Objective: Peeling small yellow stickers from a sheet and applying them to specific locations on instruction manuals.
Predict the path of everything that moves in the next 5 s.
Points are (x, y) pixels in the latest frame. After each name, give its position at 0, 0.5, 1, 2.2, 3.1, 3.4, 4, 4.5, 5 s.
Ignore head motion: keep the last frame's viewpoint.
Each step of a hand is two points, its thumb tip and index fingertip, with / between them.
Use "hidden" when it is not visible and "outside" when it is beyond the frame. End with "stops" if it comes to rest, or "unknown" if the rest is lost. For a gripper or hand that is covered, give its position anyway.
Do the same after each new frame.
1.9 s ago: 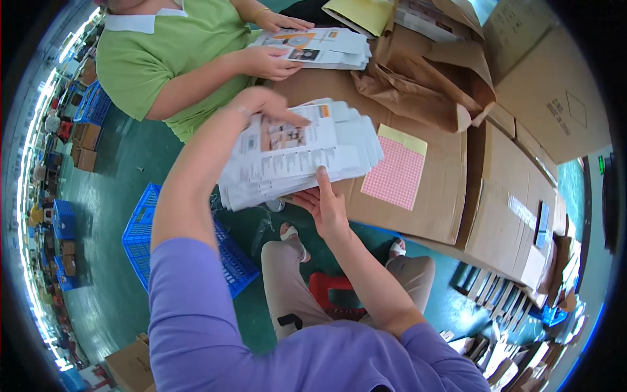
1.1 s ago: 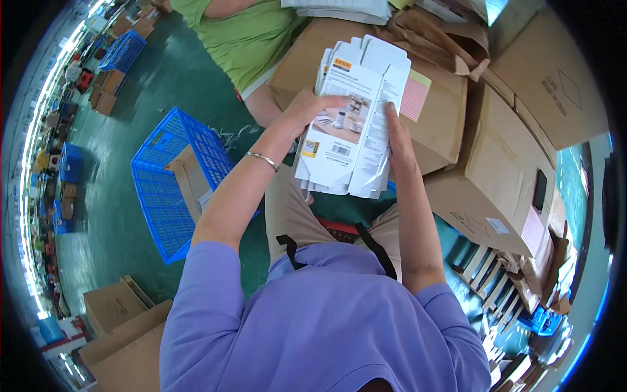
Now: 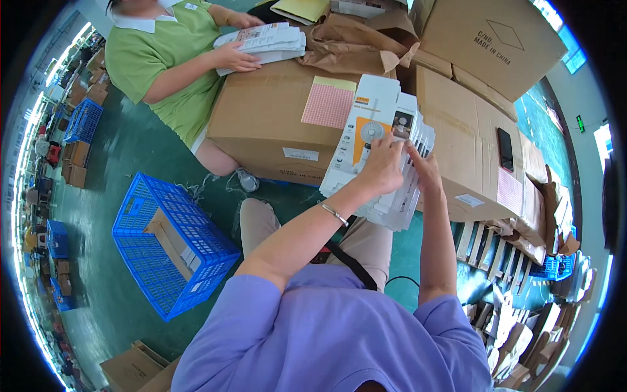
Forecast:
stack of flat white fan cartons: (380, 152) (384, 151) (391, 162) (392, 162) (352, 112) (349, 104) (345, 98) stops
yellow sheet of pink dot stickers: (329, 103) (329, 103) (329, 103) (338, 104) (233, 129) (292, 167) (292, 150) (327, 99) (353, 154)
flat white fan carton: (367, 142) (378, 143) (398, 154) (398, 156) (352, 101) (347, 96) stops
left hand: (392, 166)/(400, 144) (375, 165)/(353, 143) (331, 91)/(305, 78) (333, 94)/(310, 79) (208, 120)/(210, 113) (273, 141)/(274, 131) (262, 135)/(265, 126) (291, 89)/(297, 83) (335, 131)/(339, 126)
right hand: (406, 142)/(409, 144) (409, 150)/(415, 151) (420, 163)/(410, 160) (415, 164)/(409, 161) (377, 95)/(381, 106) (372, 84)/(390, 85) (405, 275)/(398, 289) (391, 259)/(392, 267) (421, 168)/(414, 170)

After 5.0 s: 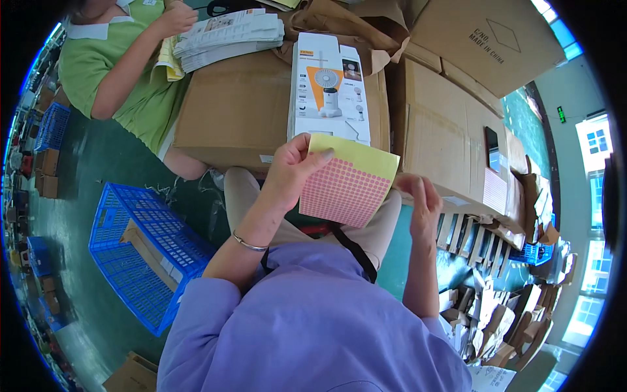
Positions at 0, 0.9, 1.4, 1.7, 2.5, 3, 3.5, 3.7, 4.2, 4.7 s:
yellow sheet of pink dot stickers: (348, 181) (333, 173) (323, 173) (330, 172) (329, 172) (330, 170) (328, 170) (328, 171) (333, 166) (330, 160)
left hand: (326, 152)/(328, 143) (336, 164)/(340, 151) (332, 156)/(339, 152) (327, 149)/(336, 146) (330, 147)/(337, 143) (332, 145)/(339, 143) (329, 143)/(337, 141) (329, 143)/(336, 140) (325, 138)/(334, 136) (342, 132)/(338, 130)
right hand: (415, 182)/(405, 181) (353, 163)/(358, 157) (349, 162)/(352, 155) (346, 159)/(349, 153) (345, 156)/(349, 153) (346, 155)/(350, 150) (348, 152)/(351, 150) (348, 153)/(350, 151) (351, 153)/(356, 151) (365, 103)/(367, 103)

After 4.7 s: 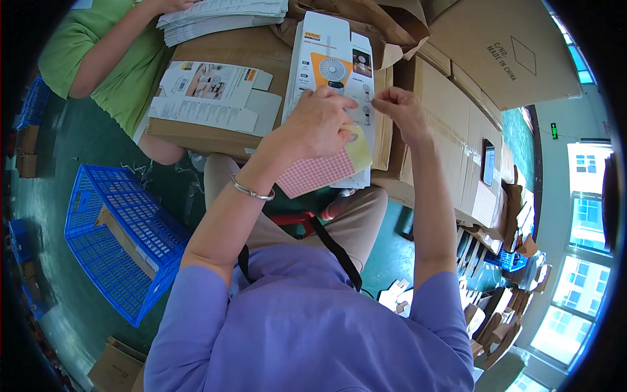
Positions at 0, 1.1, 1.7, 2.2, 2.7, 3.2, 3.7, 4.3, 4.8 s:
yellow sheet of pink dot stickers: (325, 164) (329, 158) (328, 157) (323, 153) (338, 138) (355, 140) (349, 148) (352, 151) (353, 156)
flat white fan carton: (334, 86) (334, 86) (334, 86) (332, 85) (456, 103) (443, 132) stops
left hand: (345, 135)/(339, 132) (349, 129)/(350, 112) (348, 127)/(349, 112) (344, 123)/(346, 112) (342, 103)/(344, 104) (349, 111)/(343, 83) (339, 138)/(344, 99) (329, 139)/(328, 116) (335, 156)/(335, 138)
right hand: (373, 103)/(374, 103) (362, 99)/(364, 97) (361, 99)/(367, 100) (372, 92)/(374, 99) (472, 134)/(468, 136) (387, 120)/(402, 99) (381, 141)/(393, 108) (385, 148)/(396, 120) (380, 157)/(389, 141)

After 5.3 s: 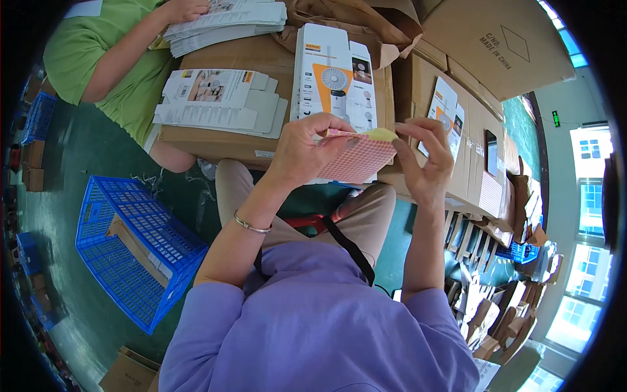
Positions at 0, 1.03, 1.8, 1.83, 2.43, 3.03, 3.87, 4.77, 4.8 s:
yellow sheet of pink dot stickers: (357, 155) (342, 149) (346, 151) (346, 151) (347, 154) (347, 154) (344, 152) (339, 164) (339, 164)
left hand: (351, 140)/(349, 133) (350, 119)/(339, 115) (355, 119)/(341, 116) (356, 119)/(342, 116) (357, 118)/(345, 121) (358, 119)/(346, 120) (352, 131)/(348, 122) (350, 144)/(351, 138) (350, 144)/(351, 138)
right hand: (397, 141)/(401, 124) (366, 115)/(367, 108) (363, 110)/(366, 102) (361, 109)/(364, 101) (355, 110)/(359, 105) (358, 109)/(361, 103) (379, 99)/(376, 102) (366, 105)/(368, 106) (366, 105)/(368, 106)

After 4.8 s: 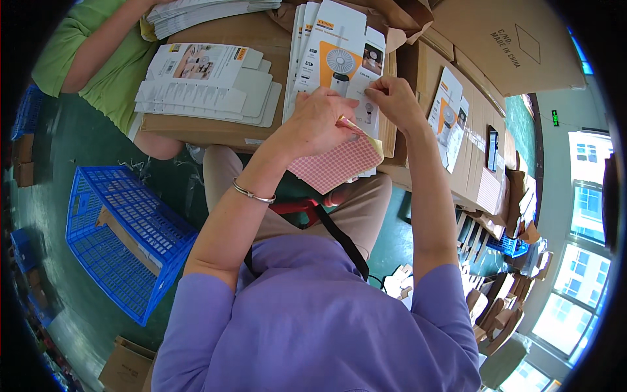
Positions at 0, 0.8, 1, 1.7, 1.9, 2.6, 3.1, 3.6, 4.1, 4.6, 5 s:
yellow sheet of pink dot stickers: (336, 157) (337, 157) (337, 158) (349, 153) (343, 145) (338, 151) stops
flat white fan carton: (340, 79) (340, 79) (342, 77) (448, 81) (455, 105) (453, 114) stops
left hand: (349, 135)/(350, 128) (349, 134)/(348, 129) (349, 135)/(348, 131) (356, 132)/(358, 123) (346, 123)/(344, 116) (350, 118)/(346, 116) (351, 116)/(345, 118) (351, 116)/(343, 119) (351, 119)/(343, 119) (342, 121)/(344, 115) (347, 117)/(345, 117)
right hand: (367, 92)/(369, 93) (382, 89)/(381, 97) (375, 86)/(383, 97) (465, 102)/(463, 108) (453, 110)/(457, 106) (347, 112)/(353, 105) (349, 112)/(354, 106) (347, 111)/(354, 105) (352, 112)/(357, 107) (346, 114)/(353, 107) (345, 112)/(350, 105)

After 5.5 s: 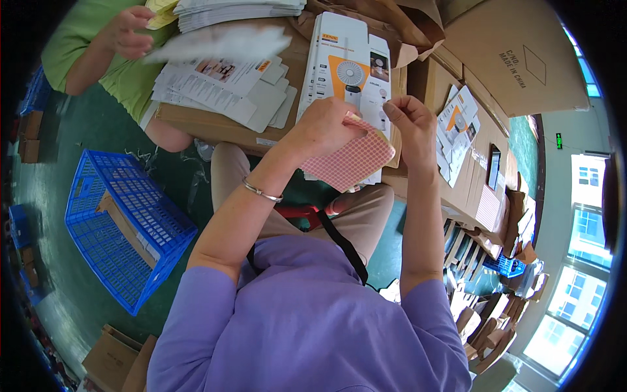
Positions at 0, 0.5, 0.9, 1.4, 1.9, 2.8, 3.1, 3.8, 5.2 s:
flat white fan carton: (352, 88) (352, 88) (352, 88) (352, 88) (353, 86) (459, 120) stops
flat white fan carton: hidden hidden hidden hidden hidden (346, 89) (346, 89) (346, 89) (364, 84)
left hand: (356, 131)/(353, 126) (354, 132)/(358, 118) (353, 130)/(358, 120) (352, 129)/(359, 119) (354, 130)/(356, 115) (357, 127)/(350, 125) (355, 125)/(350, 126) (355, 132)/(359, 115) (358, 131)/(360, 115)
right hand: (383, 108)/(384, 107) (378, 103)/(380, 103) (377, 102)/(378, 102) (374, 102)/(380, 103) (388, 93)/(391, 99) (359, 117)/(363, 110) (356, 117)/(361, 112) (383, 101)/(384, 102) (410, 96)/(406, 101)

